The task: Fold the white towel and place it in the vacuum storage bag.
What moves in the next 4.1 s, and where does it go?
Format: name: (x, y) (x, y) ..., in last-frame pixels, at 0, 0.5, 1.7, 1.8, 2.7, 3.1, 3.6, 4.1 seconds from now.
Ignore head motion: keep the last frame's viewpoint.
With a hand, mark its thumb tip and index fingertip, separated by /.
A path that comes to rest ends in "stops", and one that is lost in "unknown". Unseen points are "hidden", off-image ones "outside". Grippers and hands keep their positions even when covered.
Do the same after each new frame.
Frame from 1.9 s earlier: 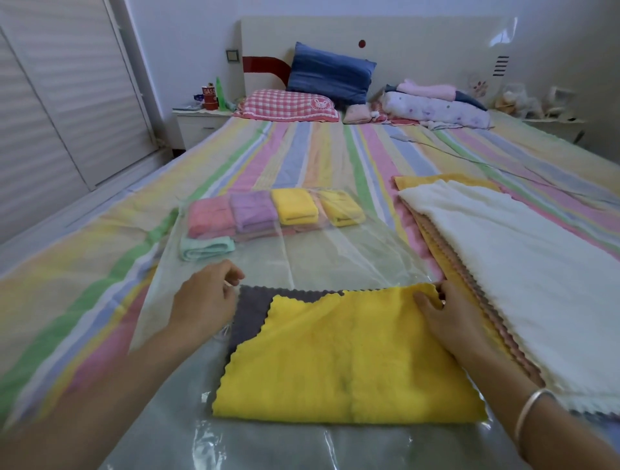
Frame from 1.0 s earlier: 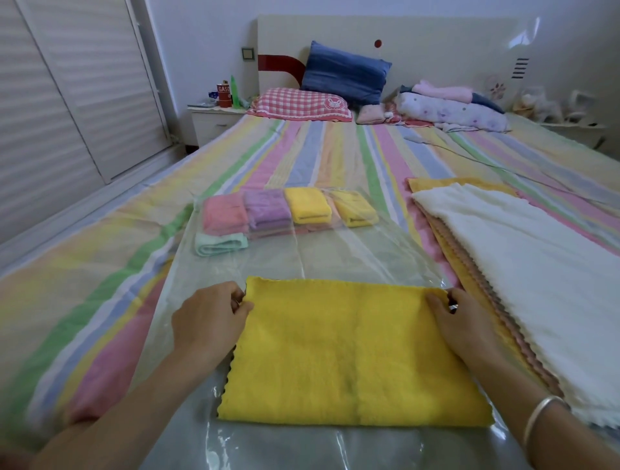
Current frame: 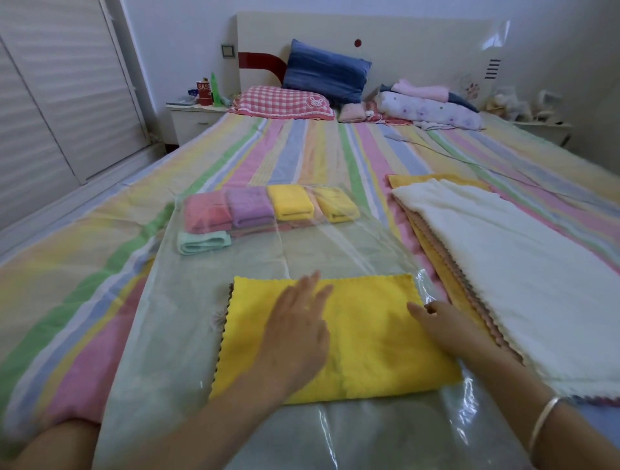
yellow towel with gray backing: (341, 337) (308, 352) (282, 331) (283, 331) (301, 360) (314, 362) (292, 366) (371, 376)
clear vacuum storage bag: (291, 269) (291, 269) (291, 269) (291, 269) (291, 269) (291, 269) (291, 269) (290, 326)
left hand: (321, 316)/(329, 279) (283, 296)/(297, 288) (273, 354)/(269, 325) (276, 354)/(271, 324) (279, 326)/(272, 332) (302, 351)/(297, 324) (282, 350)/(296, 331) outside/(373, 458)
right hand: (408, 302)/(416, 321) (298, 287)/(305, 269) (281, 428)/(279, 361) (287, 422)/(290, 372) (324, 345)/(333, 317) (335, 345)/(339, 301) (300, 407)/(302, 342) (381, 410)/(389, 371)

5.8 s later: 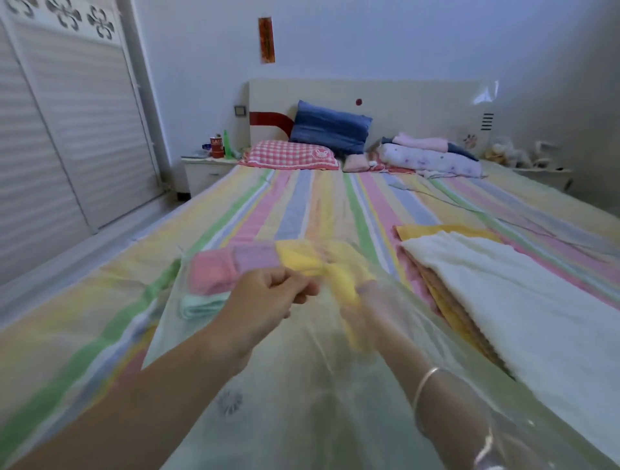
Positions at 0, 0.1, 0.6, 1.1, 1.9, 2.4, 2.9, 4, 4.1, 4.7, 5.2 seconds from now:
yellow towel with gray backing: (347, 294) (341, 271) (324, 243) (319, 243) (315, 249) (319, 256) (333, 251) stops
clear vacuum storage bag: (315, 363) (302, 334) (298, 307) (293, 302) (292, 293) (291, 294) (297, 389) stops
left hand: (306, 275)/(320, 289) (277, 262)/(286, 266) (290, 256)/(277, 243) (287, 265)/(277, 247) (285, 265)/(276, 248) (286, 272)/(277, 249) (286, 312)/(271, 284) (327, 409)/(314, 360) (365, 416)/(355, 363) outside outside
right hand: (341, 303)/(354, 294) (340, 290)/(353, 275) (331, 240)/(334, 235) (317, 236)/(327, 240) (318, 239)/(318, 237) (315, 264)/(319, 253) (317, 311)/(328, 304) outside/(313, 460) outside (558, 440)/(562, 418) (594, 417)/(604, 441)

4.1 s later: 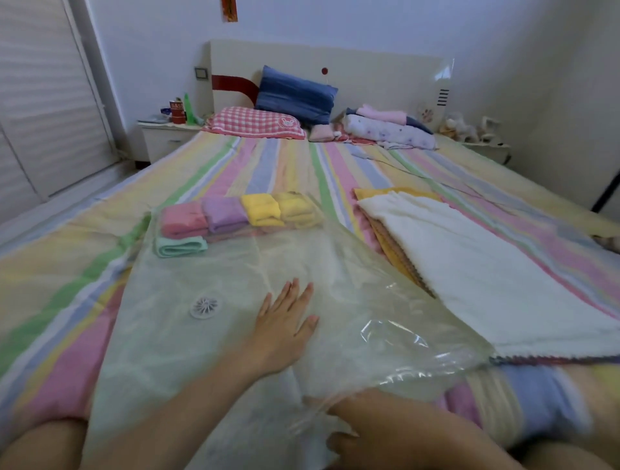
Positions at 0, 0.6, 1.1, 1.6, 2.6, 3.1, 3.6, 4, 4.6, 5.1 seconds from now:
white towel: (465, 265) (465, 265) (465, 265) (465, 265) (409, 269) (330, 265) (351, 344) (358, 335) (353, 337) (286, 335)
left hand: (315, 310)/(310, 279) (348, 368)/(387, 353) (360, 352)/(379, 353) (356, 353)/(375, 355) (331, 278)/(335, 273) (249, 248)/(243, 249) (286, 345)/(286, 349) (325, 246)/(316, 250) (323, 263)/(313, 270) (223, 267)/(222, 274)
right hand: (324, 405)/(297, 387) (447, 318)/(453, 307) (473, 304)/(478, 319) (467, 320)/(467, 328) (443, 359)/(434, 313) (409, 279)/(404, 283) (428, 356)/(425, 354) (443, 265)/(443, 276) (412, 265)/(418, 272) (326, 261)/(323, 259)

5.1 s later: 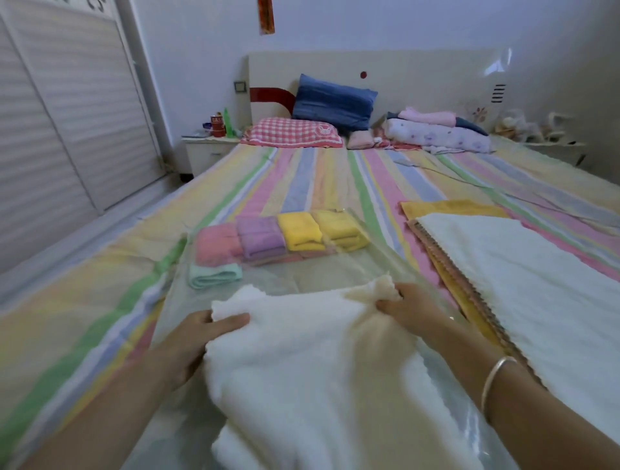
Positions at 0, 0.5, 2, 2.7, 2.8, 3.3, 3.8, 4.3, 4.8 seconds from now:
white towel: (327, 376) (326, 353) (318, 358) (308, 373) (306, 379) (317, 412) (321, 395) (315, 388) (312, 379)
left hand: (258, 320)/(257, 319) (255, 309)/(226, 313) (225, 400)/(208, 411) (196, 382)/(180, 393) (194, 392)/(180, 389) (215, 412)/(227, 359) (308, 341)/(313, 329) (256, 311)/(251, 301) (232, 304)/(221, 291)
right hand: (378, 301)/(374, 297) (375, 291)/(377, 298) (429, 373)/(436, 375) (430, 325)/(434, 337) (422, 338)/(431, 342) (427, 394)/(435, 352) (375, 322)/(383, 304) (364, 284)/(372, 294) (360, 277)/(362, 274)

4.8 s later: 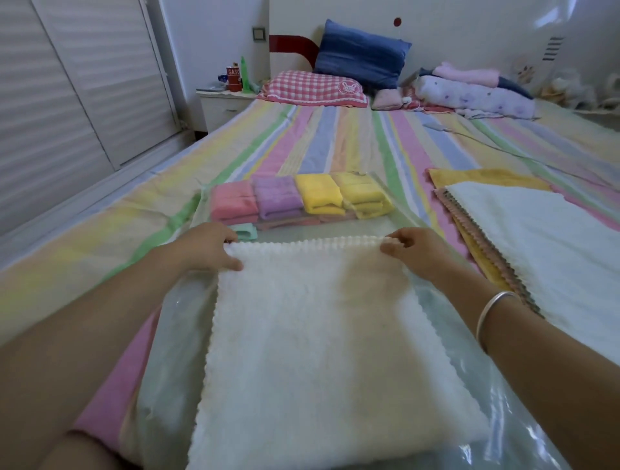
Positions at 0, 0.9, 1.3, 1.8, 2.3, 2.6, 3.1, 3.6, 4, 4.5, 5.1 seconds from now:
white towel: (325, 344) (336, 407) (338, 414) (385, 367) (320, 366) (303, 377) (307, 379) (347, 378) (334, 375) (353, 359) (446, 395)
clear vacuum storage bag: (315, 233) (315, 233) (315, 233) (315, 233) (315, 233) (315, 233) (315, 233) (315, 233) (315, 233) (315, 233) (325, 322)
left hand: (245, 264)/(234, 250) (188, 407)/(217, 394) (235, 400)/(246, 387) (388, 375)/(376, 316) (259, 329)/(279, 327) (283, 328)/(273, 327) (279, 335)/(282, 290) (335, 395)/(323, 336) (316, 377)/(343, 378) outside outside
right hand: (381, 244)/(383, 241) (478, 404)/(474, 398) (458, 375)/(471, 367) (452, 328)/(470, 310) (304, 350)/(304, 317) (295, 333)/(287, 324) (290, 368)/(292, 317) (373, 380)/(408, 331) (358, 399)/(352, 377) (322, 399)/(379, 350) (447, 418)/(460, 395)

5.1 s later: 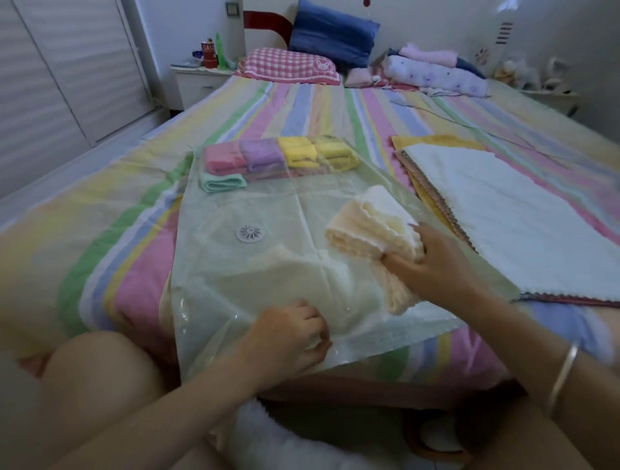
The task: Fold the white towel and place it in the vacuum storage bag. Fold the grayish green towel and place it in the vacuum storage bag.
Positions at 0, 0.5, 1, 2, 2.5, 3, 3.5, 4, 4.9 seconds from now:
white towel: (376, 235) (348, 305) (269, 210) (234, 196) (237, 197) (231, 194) (237, 194) stops
clear vacuum storage bag: (305, 242) (310, 243) (295, 241) (299, 214) (297, 209) (299, 214) (305, 230) stops
white towel: (504, 215) (504, 215) (504, 215) (504, 215) (504, 215) (504, 215) (504, 215) (504, 215) (529, 210)
left hand: (333, 345)/(323, 343) (309, 236)/(314, 246) (201, 169)/(214, 172) (183, 196)/(195, 225) (183, 200)/(191, 216) (192, 213)/(183, 232) (221, 191)/(214, 176) (419, 231)/(419, 214) (515, 242)/(504, 244)
right hand: (378, 253)/(388, 246) (359, 332)/(361, 299) (256, 200)/(279, 207) (249, 178)/(254, 167) (216, 222)/(218, 181) (221, 227)/(217, 198) (241, 245)/(240, 213) (451, 299)/(438, 313) (526, 232)/(532, 236)

